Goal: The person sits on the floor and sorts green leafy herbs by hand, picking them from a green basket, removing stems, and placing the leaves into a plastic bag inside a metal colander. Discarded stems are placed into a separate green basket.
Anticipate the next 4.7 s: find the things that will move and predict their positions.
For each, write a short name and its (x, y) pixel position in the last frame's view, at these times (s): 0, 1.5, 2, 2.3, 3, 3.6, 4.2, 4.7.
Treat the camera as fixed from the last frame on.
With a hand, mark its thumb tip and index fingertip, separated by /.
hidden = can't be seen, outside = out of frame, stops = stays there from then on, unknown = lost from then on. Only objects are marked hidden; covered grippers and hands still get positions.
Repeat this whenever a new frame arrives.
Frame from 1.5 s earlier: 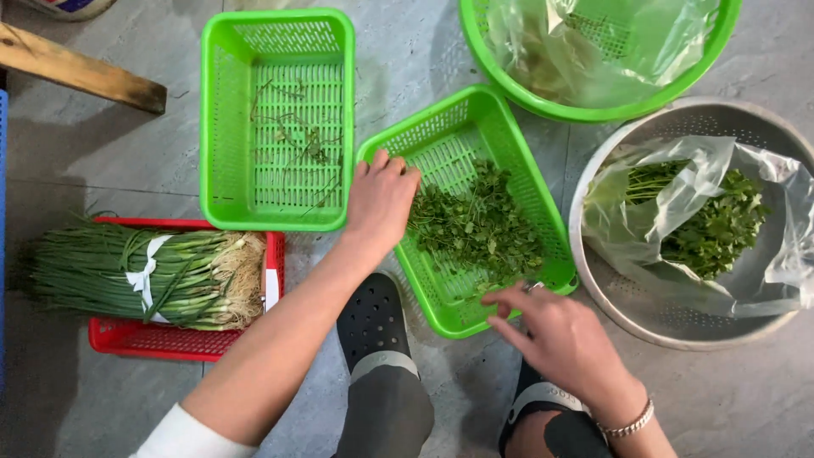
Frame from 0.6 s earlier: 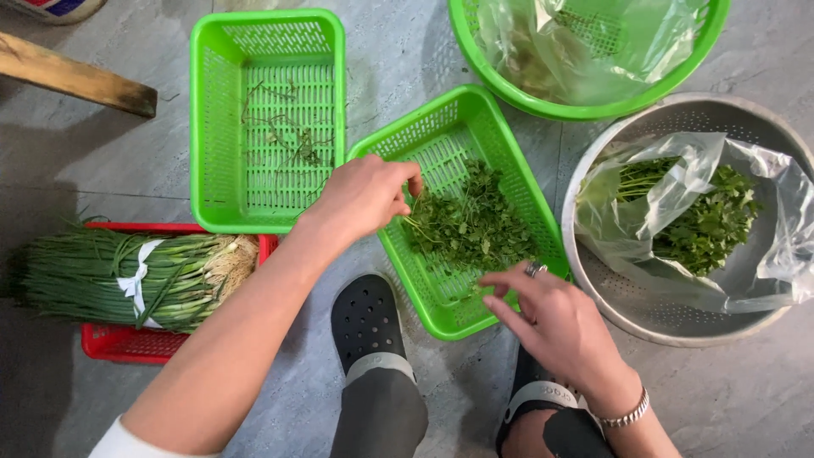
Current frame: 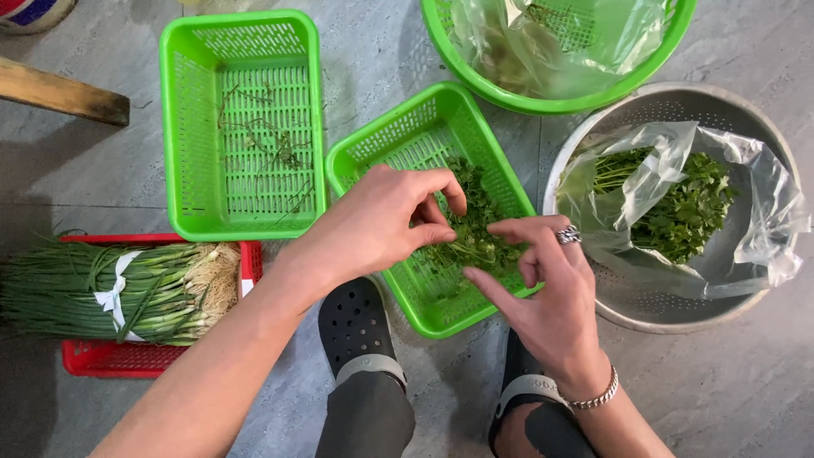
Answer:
leafy herb sprig: (460, 244) (507, 272) (507, 259) (507, 263) (516, 268) (571, 268) outside outside
left hand: (454, 242)/(458, 220) (512, 246)/(515, 208) (513, 244)/(518, 208) (507, 243)/(513, 199) (508, 248)/(519, 236) (552, 159)/(549, 158) outside/(593, 5) (482, 89)/(481, 116)
right hand: (472, 276)/(497, 232) (526, 252)/(519, 265) (518, 252)/(508, 257) (512, 255)/(509, 255) (519, 260)/(515, 257) (571, 260)/(569, 266) outside outside

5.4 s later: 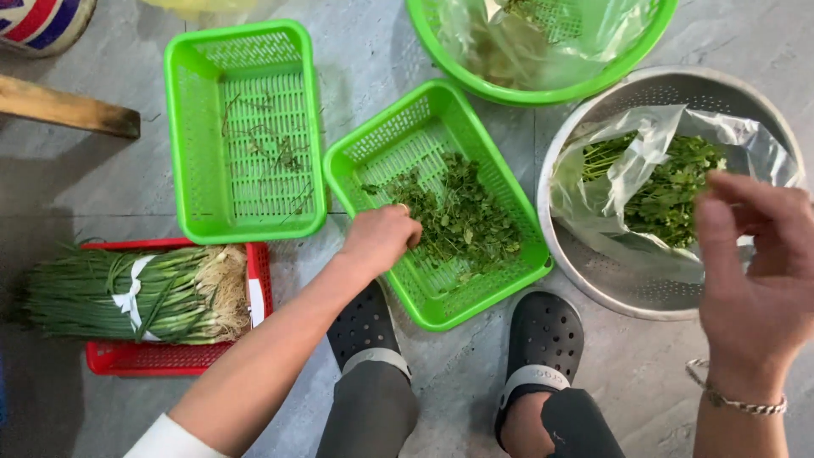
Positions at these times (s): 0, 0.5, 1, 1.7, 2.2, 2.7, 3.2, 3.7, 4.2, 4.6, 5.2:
small wilted herb sprig: hidden hidden (496, 242) (528, 238) (526, 247) (534, 247) (636, 239) (715, 221) (740, 220) outside outside
left hand: (402, 245)/(409, 251) (401, 248)/(404, 255) (488, 252)/(485, 247) (528, 241)/(525, 242) (520, 249)/(516, 245) (531, 210)/(524, 207) outside outside outside outside outside
right hand: (707, 200)/(720, 181) (628, 217)/(637, 198) (536, 261)/(530, 242) (528, 265)/(519, 263) (540, 267)/(533, 259) (557, 251)/(552, 251) (671, 217)/(640, 211) (760, 197)/(740, 192) (787, 194)/(762, 187) outside outside

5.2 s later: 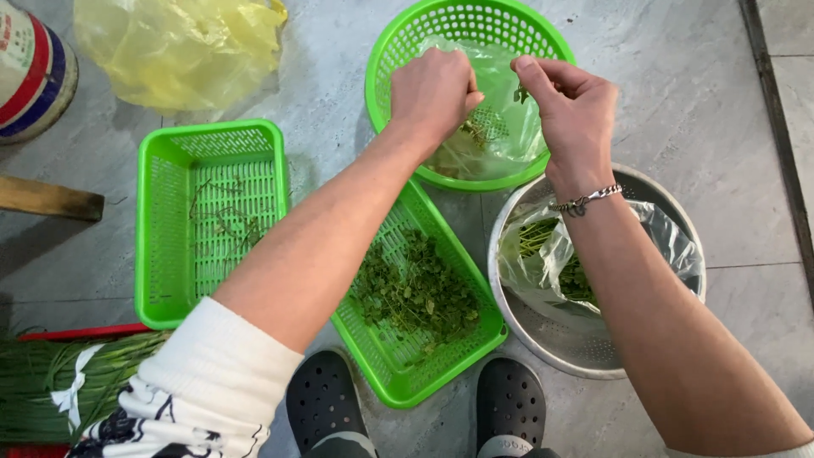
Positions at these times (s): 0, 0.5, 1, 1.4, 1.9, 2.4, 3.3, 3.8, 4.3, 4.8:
thin pale herb stem: hidden hidden hidden hidden hidden (412, 306) (362, 287) (363, 275) (398, 280) (399, 277)
left hand: (481, 98)/(464, 108) (459, 119)/(445, 117) (398, 331)/(401, 323) (391, 336)/(398, 324) (394, 331)/(384, 328) (404, 316)/(401, 303) (372, 286)/(374, 273) (381, 284)/(384, 271) (415, 292)/(414, 282) (417, 287)/(414, 280)
right hand: (515, 60)/(517, 64) (513, 116)/(517, 99) (443, 363)/(433, 353) (432, 338)/(432, 332) (419, 337)/(422, 334) (436, 314)/(429, 302) (441, 340)/(447, 333) (434, 303)/(431, 299) (447, 289)/(438, 281) (462, 298)/(451, 284)

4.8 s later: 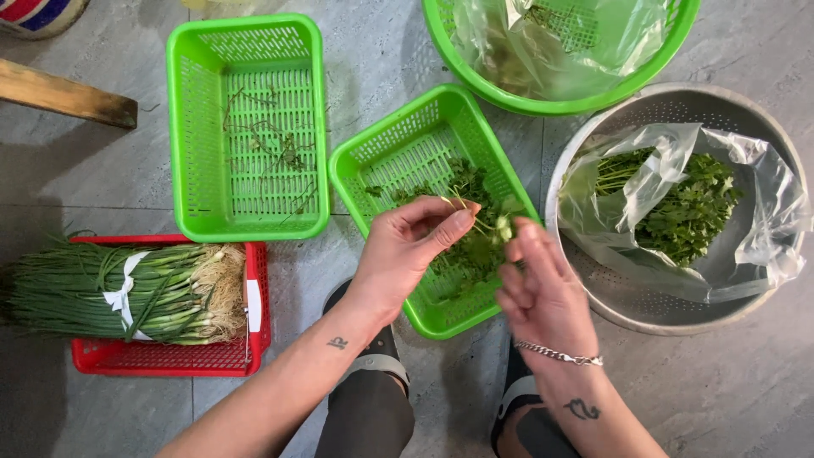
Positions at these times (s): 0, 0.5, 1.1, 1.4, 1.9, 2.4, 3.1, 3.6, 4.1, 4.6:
leafy herb sprig: (499, 226) (495, 226) (490, 240) (490, 246) (503, 288) (504, 299) (513, 288) (554, 289) outside outside
left hand: (479, 217)/(474, 208) (498, 243)/(497, 230) (496, 256)/(485, 208) (495, 260)/(481, 213) (496, 273)/(492, 224) (497, 294)/(499, 245) (494, 272)/(487, 264) (515, 177)/(515, 170) outside outside
right hand: (527, 234)/(513, 218) (492, 236)/(501, 219) (486, 242)/(490, 233) (489, 243)/(489, 239) (481, 255)/(476, 260) (484, 278)/(484, 275) (500, 263)/(501, 268) (578, 237)/(560, 239) outside outside

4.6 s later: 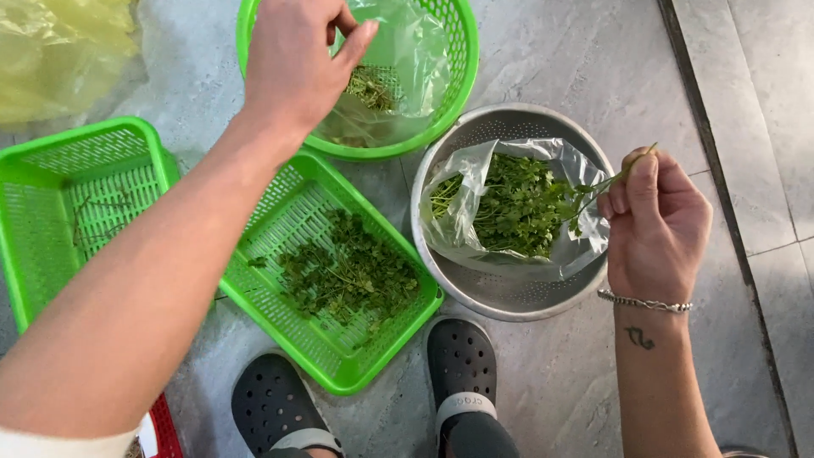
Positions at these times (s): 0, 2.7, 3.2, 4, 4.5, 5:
thin pale herb stem: hidden hidden hidden hidden (323, 249) (88, 204)
left hand: (374, 26)/(355, 51) (257, 262)/(262, 263) (339, 257)/(334, 257) (338, 249)/(328, 241) (320, 252)/(325, 248) (71, 232)/(76, 220)

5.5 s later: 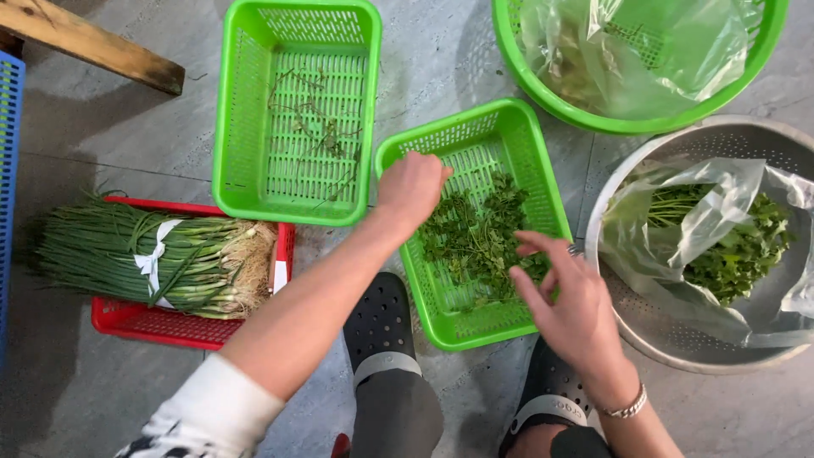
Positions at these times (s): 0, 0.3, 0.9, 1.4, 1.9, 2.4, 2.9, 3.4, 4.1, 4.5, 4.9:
small leafy herb sprig: hidden (457, 196) (575, 230) (729, 263) hidden hidden hidden hidden hidden hidden hidden
yellowed herb piece: hidden hidden hidden hidden hidden hidden (458, 206) (493, 202) hidden hidden hidden
left hand: (448, 177)/(432, 195) (457, 190)/(449, 194) (585, 228)/(579, 219) (481, 174)/(479, 173) (432, 194)/(433, 184) (434, 202)/(434, 196) (461, 205)/(454, 203) (486, 197)/(491, 206) (395, 177)/(393, 170) (433, 213)/(422, 213) (484, 226)/(472, 223)
right hand: (518, 274)/(519, 237) (515, 275)/(514, 247) (560, 239)/(557, 235) (751, 264)/(746, 256) (804, 252)/(792, 234) (719, 265)/(711, 251) (562, 300)/(552, 287) (543, 305)/(531, 294) (517, 343)/(504, 324) (500, 352)/(488, 335) (518, 330)/(507, 315)

